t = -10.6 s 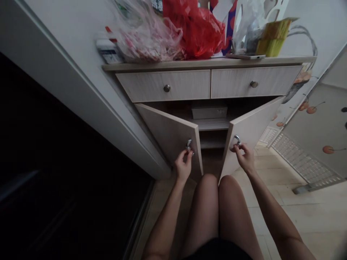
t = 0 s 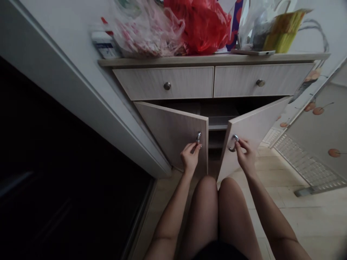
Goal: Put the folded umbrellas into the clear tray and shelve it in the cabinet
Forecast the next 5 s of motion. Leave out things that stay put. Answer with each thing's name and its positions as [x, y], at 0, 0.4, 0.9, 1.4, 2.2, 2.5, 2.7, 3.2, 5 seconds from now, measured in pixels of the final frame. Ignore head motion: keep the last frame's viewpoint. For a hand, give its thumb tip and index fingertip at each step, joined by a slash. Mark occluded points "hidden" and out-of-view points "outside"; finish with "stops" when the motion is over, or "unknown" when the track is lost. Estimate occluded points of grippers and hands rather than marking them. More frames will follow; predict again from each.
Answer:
light wood cabinet door: [178, 139] [179, 134] [180, 132] [180, 132] [180, 132] [180, 132] [180, 132] [180, 132] [139, 163]
light wood cabinet door: [250, 136] [245, 132] [244, 129] [244, 129] [244, 131] [244, 131] [244, 131] [244, 131] hidden
left hand: [200, 144]/[199, 144] [207, 132]/[206, 132] [208, 125]/[207, 126] [208, 123]/[208, 123] [198, 128]/[201, 141] [195, 129]/[199, 144] [196, 131]/[200, 145] [198, 129]/[200, 143] [107, 184]/[118, 191]
right hand: [238, 143]/[235, 140] [222, 125]/[220, 125] [218, 119]/[217, 119] [217, 116]/[216, 117] [225, 125]/[226, 135] [229, 130]/[230, 143] [231, 129]/[230, 143] [230, 126]/[228, 140] unknown

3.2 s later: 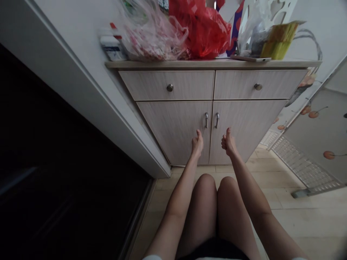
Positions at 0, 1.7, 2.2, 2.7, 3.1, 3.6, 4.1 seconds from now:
light wood cabinet door: [180, 132] [141, 161] [117, 164] [115, 161] stops
light wood cabinet door: [242, 131] hidden hidden [300, 154] stops
clear plastic tray: [219, 118] [219, 118] [219, 118] [219, 118] [219, 116] [220, 118] [225, 142]
left hand: [198, 129]/[199, 143] [110, 180]/[120, 187] [76, 175]/[91, 172] [138, 157]/[138, 149] [207, 120]/[209, 121] [206, 120]/[207, 123] [204, 147]/[205, 147]

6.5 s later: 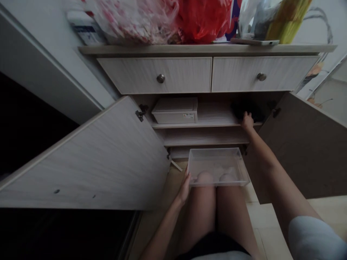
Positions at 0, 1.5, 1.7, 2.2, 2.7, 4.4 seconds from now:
navy blue folded umbrella: [240, 110] [212, 158] stops
black patterned folded umbrella: [250, 111] [250, 111] [250, 111] [250, 111] [247, 110] [215, 167]
right hand: [239, 119]/[243, 114] [232, 159]/[226, 156] [230, 161]/[226, 157] [247, 118]/[250, 115] [252, 119]/[252, 117] [237, 165]/[227, 161]

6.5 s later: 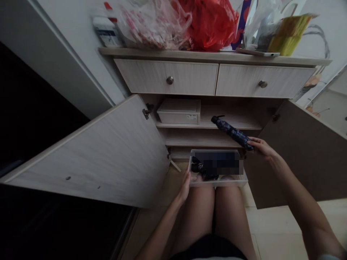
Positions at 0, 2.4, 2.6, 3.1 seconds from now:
blue floral folded umbrella: [233, 133] [219, 178] stops
right hand: [246, 143]/[245, 139] [242, 162]/[233, 164] stops

